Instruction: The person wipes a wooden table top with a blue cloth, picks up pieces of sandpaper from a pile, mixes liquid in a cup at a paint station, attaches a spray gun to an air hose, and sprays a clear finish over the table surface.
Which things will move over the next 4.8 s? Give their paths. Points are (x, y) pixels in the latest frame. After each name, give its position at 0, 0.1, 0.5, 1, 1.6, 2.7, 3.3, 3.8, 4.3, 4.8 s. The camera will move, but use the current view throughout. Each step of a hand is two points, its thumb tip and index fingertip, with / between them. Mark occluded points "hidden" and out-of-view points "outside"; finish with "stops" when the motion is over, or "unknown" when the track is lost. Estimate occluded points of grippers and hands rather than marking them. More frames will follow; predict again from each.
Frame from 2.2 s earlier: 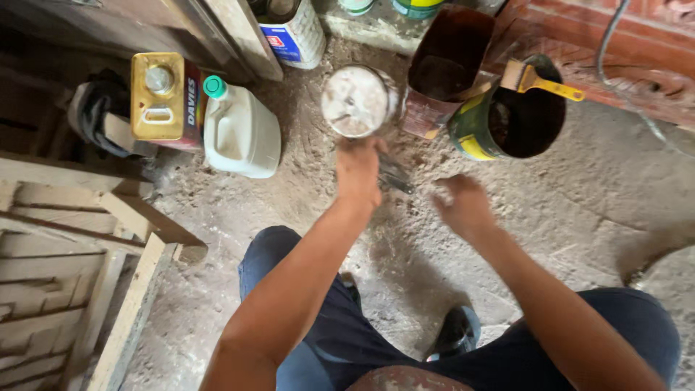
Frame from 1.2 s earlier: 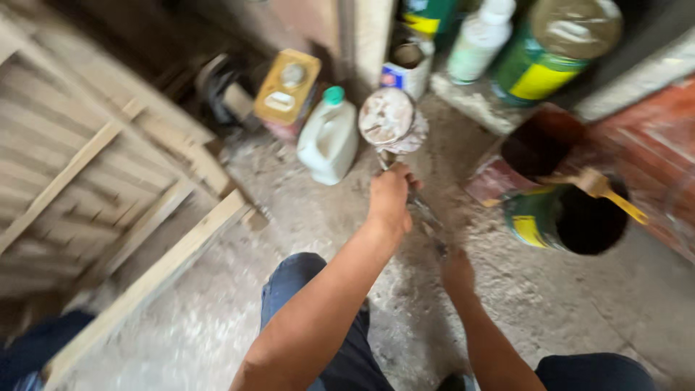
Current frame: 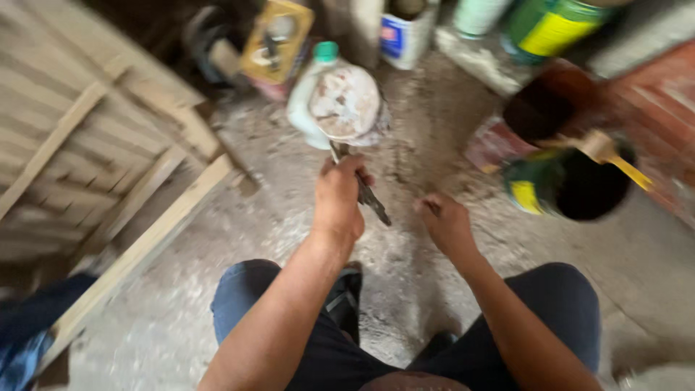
metal spray gun with paint cup: (345, 154) (363, 147) (401, 109) (359, 98) (330, 129) (461, 196) (467, 187) (429, 120) (423, 116) (436, 102)
round paint-stained cup lid: (344, 102) (360, 94) (408, 46) (336, 40) (327, 79) (515, 208) (501, 230) (493, 242) stops
open green and yellow paint can: (572, 181) (572, 181) (572, 181) (541, 214) (401, 103) (385, 98) stops
yellow-handled paintbrush: (615, 159) (615, 159) (615, 159) (578, 192) (422, 68) (402, 66) stops
open-top maroon Davies tin: (530, 114) (530, 114) (530, 114) (530, 114) (530, 114) (530, 114) (530, 114) (530, 114) (534, 119) (503, 158)
wooden stirring stick: (554, 142) (554, 142) (554, 142) (554, 142) (554, 142) (554, 142) (554, 142) (554, 142) (556, 147) (536, 176)
left hand: (354, 157)/(355, 157) (374, 148)/(375, 146) (400, 109)/(402, 112) (375, 97)/(374, 98) (342, 134)/(338, 129) (455, 209)/(452, 194) (461, 201)/(466, 178) (434, 138)/(432, 129) (442, 127)/(417, 111) (450, 121)/(411, 89)
right hand: (419, 201)/(424, 201) (467, 222)/(467, 220) (610, 208)/(594, 222) (571, 250)/(560, 257) (416, 108)/(419, 120) (475, 222)/(525, 182) (504, 209)/(523, 197) (487, 204)/(516, 192) (527, 138)/(526, 130) (521, 191)/(516, 183)

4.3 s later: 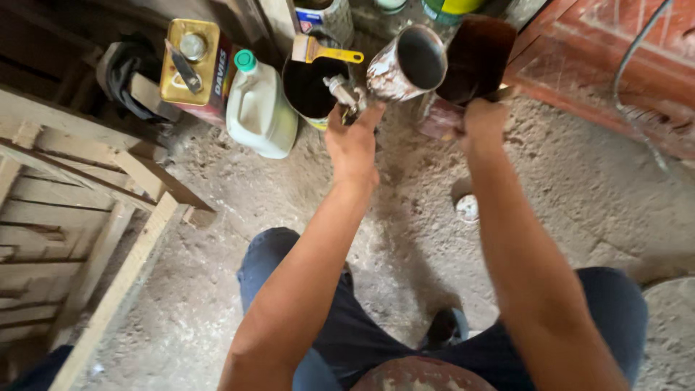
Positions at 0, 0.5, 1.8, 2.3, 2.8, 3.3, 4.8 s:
metal spray gun with paint cup: (358, 98) (368, 80) (389, 85) (382, 90) (374, 93) (435, 115) (464, 128)
open-top maroon Davies tin: (472, 74) (454, 121) (451, 132) (456, 128) (468, 121) (609, 137) outside
wooden stirring stick: (497, 97) (488, 130) (491, 139) (474, 176) (493, 156) (677, 188) outside
left hand: (378, 104)/(352, 94) (387, 96)/(341, 73) (402, 95)/(373, 81) (387, 100)/(382, 96) (383, 105)/(376, 101) (438, 128)/(425, 129) (468, 139)/(454, 139)
right hand: (470, 94)/(466, 87) (480, 149)/(473, 143) (483, 142)/(487, 134) (458, 185)/(461, 161) (480, 165)/(485, 145) (647, 202)/(646, 165) outside

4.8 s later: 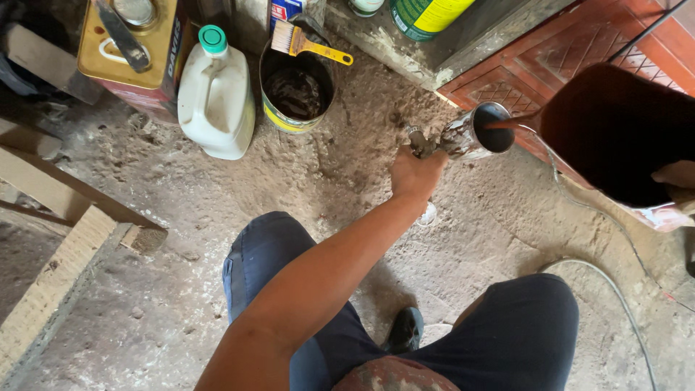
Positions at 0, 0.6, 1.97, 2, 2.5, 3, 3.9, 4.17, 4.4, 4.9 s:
metal spray gun with paint cup: (437, 144) (438, 145) (405, 121) (400, 115) (324, 72) (332, 73) (410, 140) (430, 163) (417, 183) (433, 198)
round paint-stained cup lid: (428, 213) (428, 213) (428, 213) (428, 213) (428, 213) (444, 199) (480, 170) (563, 165) (512, 178) (552, 190)
open-top maroon Davies tin: (621, 141) (618, 147) (547, 149) (536, 147) (412, 80) (410, 67) (399, 72) stops
wooden stirring stick: (680, 200) (680, 198) (599, 186) (593, 184) (425, 106) (397, 93) (392, 90) stops
left hand: (443, 155)/(423, 153) (446, 157)/(426, 155) (414, 130)/(398, 127) (408, 125)/(391, 121) (335, 87)/(327, 87) (342, 88)/(337, 87) (413, 159)/(408, 147) (431, 182)/(424, 174) (419, 195)/(416, 187) (439, 190)/(441, 188)
right hand: (642, 193)/(639, 172) (643, 195)/(641, 175) (567, 196)/(566, 177) (559, 193)/(557, 174) (403, 104)/(414, 91) (381, 91)/(399, 62) (464, 164)/(483, 148) (527, 174)/(556, 139) (465, 193)/(491, 162) (484, 186)/(518, 159)

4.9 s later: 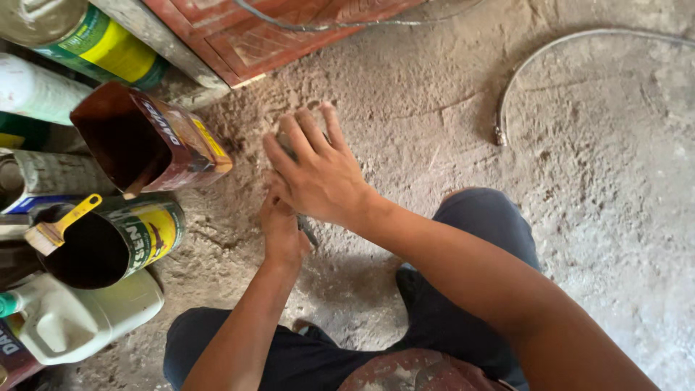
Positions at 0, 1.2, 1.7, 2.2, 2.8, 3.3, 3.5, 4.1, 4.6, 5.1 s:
metal spray gun with paint cup: (289, 195) (447, 202) hidden hidden hidden hidden hidden hidden hidden hidden
round paint-stained cup lid: (295, 139) (642, 98) hidden hidden hidden hidden hidden hidden hidden hidden
long gray air hose: (565, 39) outside hidden outside hidden hidden hidden hidden hidden hidden
left hand: (283, 186)/(290, 177) (476, 234)/(465, 167) unknown
right hand: (266, 181)/(260, 130) outside unknown

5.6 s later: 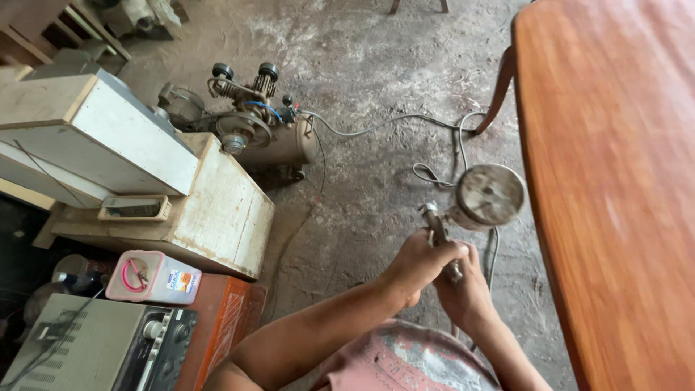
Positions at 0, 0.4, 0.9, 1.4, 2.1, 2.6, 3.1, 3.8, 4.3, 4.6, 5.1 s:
metal spray gun with paint cup: (447, 223) (419, 172) (430, 101) (412, 30) (379, 22) (404, 25) (424, 18) (543, 6) (539, 18) (499, 29) (510, 14)
round paint-stained cup lid: (491, 194) (463, 137) (473, 63) hidden hidden hidden outside outside outside (540, 6) outside
long gray air hose: (495, 239) (445, 178) (393, 110) (394, 68) (360, 37) (380, 43) (395, 29) (376, 9) (408, 42) (423, 22) (434, 8)
left hand: (461, 249)/(458, 254) (373, 172)/(376, 170) (360, 138)/(358, 137) (334, 108)/(320, 99) (308, 120)/(302, 114) (311, 126)/(310, 129) (384, 118)/(400, 113) outside (426, 9)/(436, 2) (483, 26)/(503, 11) (496, 5)/outside
right hand: (436, 273)/(443, 244) (405, 203)/(411, 180) (424, 122)/(420, 125) (416, 29)/(415, 50) (374, 14)/(385, 30) (400, 17)/(405, 39) (416, 8)/(426, 36) (537, 9)/(537, 28) (517, 31)/(518, 34) (482, 57)/(482, 62) (492, 43)/(497, 40)

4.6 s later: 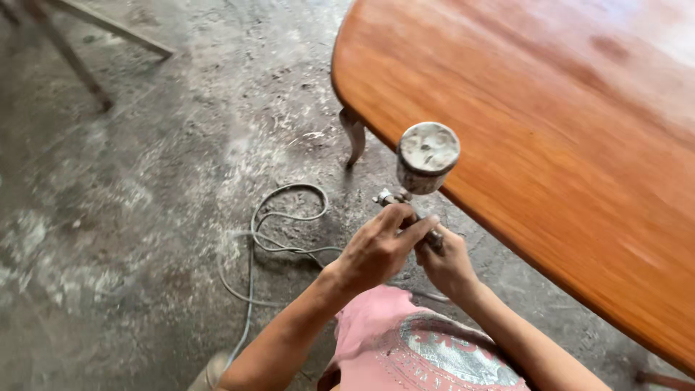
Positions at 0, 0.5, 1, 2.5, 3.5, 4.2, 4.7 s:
metal spray gun with paint cup: (410, 206) (408, 185) (416, 184) (426, 172) outside (585, 4) outside
round paint-stained cup lid: (429, 148) (426, 141) (440, 142) (463, 124) hidden outside outside
long gray air hose: (282, 248) (279, 225) (278, 223) (274, 224) (402, 159) (447, 136) (580, 215)
left hand: (413, 244)/(432, 221) (408, 214)/(423, 199) (422, 212)/(431, 199) (433, 202)/(441, 181) (354, 220)/(348, 219) (355, 163)/(355, 151) (472, 191)/(476, 179)
right hand: (414, 239)/(412, 238) (415, 224)/(412, 210) (425, 224)/(422, 220) (438, 220)/(437, 223) outside outside/(567, 28) outside

